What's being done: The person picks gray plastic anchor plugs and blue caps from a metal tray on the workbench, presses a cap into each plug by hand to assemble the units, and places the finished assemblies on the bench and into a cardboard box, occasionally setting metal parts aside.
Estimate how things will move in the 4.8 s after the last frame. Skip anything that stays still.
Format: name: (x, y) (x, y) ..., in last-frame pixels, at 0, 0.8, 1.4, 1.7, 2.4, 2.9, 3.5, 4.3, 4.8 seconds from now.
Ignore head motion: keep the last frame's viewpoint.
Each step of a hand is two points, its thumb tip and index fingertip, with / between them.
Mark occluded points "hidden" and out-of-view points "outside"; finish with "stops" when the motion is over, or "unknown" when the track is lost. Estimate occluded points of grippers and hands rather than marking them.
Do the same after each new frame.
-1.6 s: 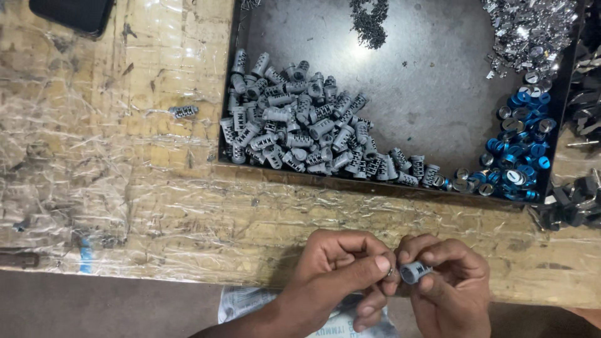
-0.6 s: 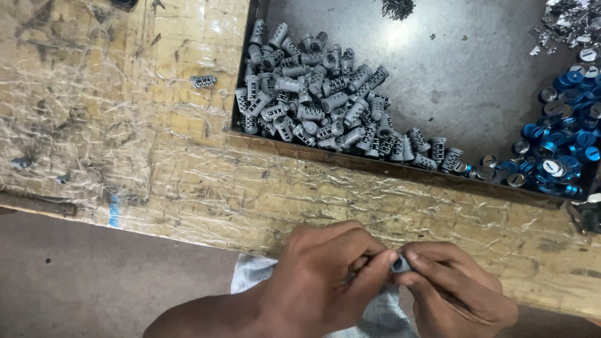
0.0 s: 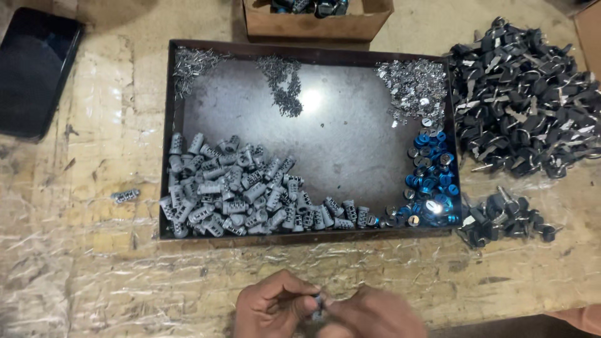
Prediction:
gray slotted plug: (317, 306) (316, 295) (306, 294) (305, 307) outside (304, 307) (298, 307) (301, 327) hidden
blue cap: hidden hidden (378, 167) (336, 282) (306, 337) (307, 302) (302, 301) (304, 324) hidden
pair of black-headed keys on a ring: (545, 231) (545, 231) (545, 231) (545, 231) (545, 231) (537, 234) (468, 286) (338, 317) (338, 301)
left hand: (317, 295)/(315, 295) (319, 303)/(313, 296) (304, 287)/(300, 285) (300, 313)/(297, 304) outside/(318, 337) (307, 313)/(303, 301) (302, 302)/(300, 292) (305, 324)/(308, 320) (317, 309)/(325, 302)
right hand: (333, 322)/(331, 300) (396, 174)/(397, 161) (384, 169)/(392, 170) (337, 290)/(339, 277) outside (538, 249)/(551, 233) (485, 301)/(483, 280) (334, 316)/(341, 318) (340, 295)/(341, 298)

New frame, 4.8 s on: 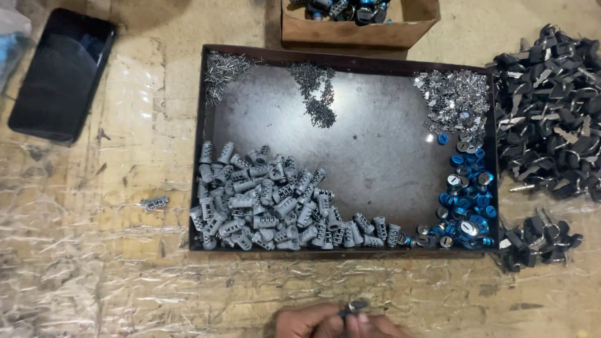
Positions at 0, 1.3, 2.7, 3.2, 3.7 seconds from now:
gray slotted plug: hidden (350, 284) (337, 283) stops
pair of black-headed keys on a ring: (354, 308) (379, 275) (363, 280) stops
left hand: (338, 321)/(345, 313) (346, 294)/(348, 302) (331, 292)/(329, 296) (327, 285)/(324, 290) (350, 304)/(351, 304)
right hand: (355, 301)/(357, 304) (398, 308)/(377, 290) (371, 126)/(368, 118) (399, 123)/(398, 128) (417, 294)/(411, 295)

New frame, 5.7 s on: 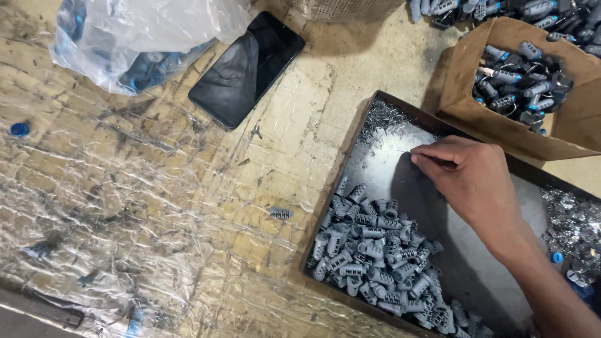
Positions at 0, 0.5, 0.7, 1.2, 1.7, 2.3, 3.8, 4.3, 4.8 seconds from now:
gray slotted plug: (475, 328) (475, 328) (475, 328) (475, 328) (475, 328) (475, 328) outside outside outside
right hand: (416, 159)/(415, 148) (412, 164)/(405, 154) (406, 165)/(402, 157) (411, 185)/(415, 177) outside outside outside outside outside/(526, 331)

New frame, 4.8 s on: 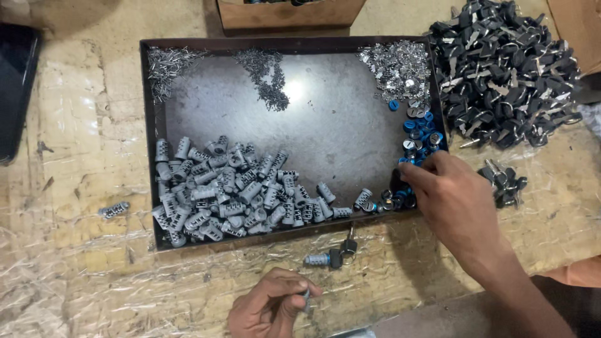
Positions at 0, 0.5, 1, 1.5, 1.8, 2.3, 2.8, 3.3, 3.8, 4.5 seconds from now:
gray slotted plug: (316, 260) (316, 260) (316, 260) (316, 260) (316, 260) (364, 330) (349, 168) outside hidden hidden
gray slotted plug: (306, 300) (302, 296) (348, 303) (330, 315) (319, 322) (284, 298) (310, 306) hidden hidden hidden
blue cap: (328, 259) (328, 259) (328, 259) (328, 259) (328, 259) (361, 318) hidden hidden hidden hidden
blue cap: hidden hidden (354, 296) (332, 306) (318, 313) (287, 289) (310, 297) hidden hidden hidden
pair of black-headed keys on a ring: (343, 252) (343, 252) (343, 252) (343, 252) (343, 252) (353, 294) (348, 156) outside hidden hidden
left hand: (299, 294)/(300, 288) (300, 292)/(303, 283) (348, 303)/(339, 295) (357, 337)/(360, 334) (316, 313)/(320, 298) (284, 296)/(293, 281) (301, 305)/(311, 287) (278, 256)/(290, 261) (293, 269)/(297, 279) (306, 260)/(312, 275)
right hand: (415, 188)/(407, 174) (385, 168)/(382, 147) (357, 295)/(362, 289) outside/(350, 320) (347, 301)/(351, 287) (351, 266)/(345, 269) (320, 294)/(327, 292) (385, 6)/(358, 24) (386, 112)/(385, 102) (401, 102)/(402, 97)

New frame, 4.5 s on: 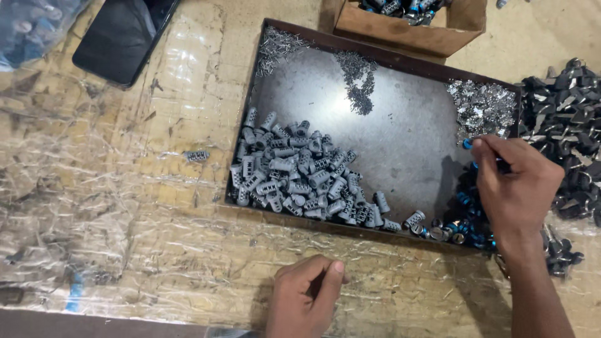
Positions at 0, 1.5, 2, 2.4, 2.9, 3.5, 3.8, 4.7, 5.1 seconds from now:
left hand: (339, 264)/(340, 281) (343, 271)/(343, 276) (343, 272)/(339, 276) (352, 271)/(354, 274) (379, 299)/(372, 298) (334, 258)/(332, 264) (338, 257)/(334, 261) (329, 262)/(331, 269) (343, 290)/(352, 292)
right hand: (475, 145)/(477, 141) (401, 163)/(396, 154) (398, 140)/(398, 133) (421, 231)/(409, 228) (393, 300)/(398, 297) (393, 182)/(391, 176) (307, 79)/(299, 65) (347, 181)/(350, 177) (363, 308)/(369, 311)

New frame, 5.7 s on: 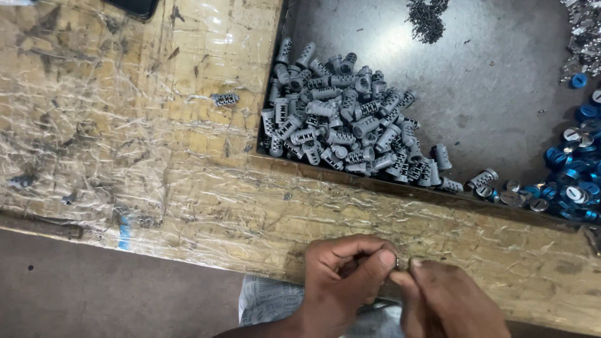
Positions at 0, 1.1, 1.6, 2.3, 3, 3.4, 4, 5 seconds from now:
gray slotted plug: (441, 157) (473, 212) (435, 272) (419, 274) (380, 250) (385, 264) (380, 257) (357, 289)
blue cap: hidden hidden hidden hidden hidden hidden (509, 130) (361, 288)
left hand: (390, 258)/(399, 259) (406, 245)/(410, 254) (420, 264)/(421, 278) (412, 273)/(400, 271) (378, 248)/(377, 242) (388, 258)/(378, 253) (375, 249)/(372, 245) (352, 285)/(358, 280)
right hand: (404, 273)/(418, 263) (476, 215)/(485, 194) (444, 288)/(450, 268) (413, 286)/(421, 270) (424, 268)/(424, 246) (566, 138)/(574, 132) (512, 158)/(517, 132) (376, 305)/(379, 296)

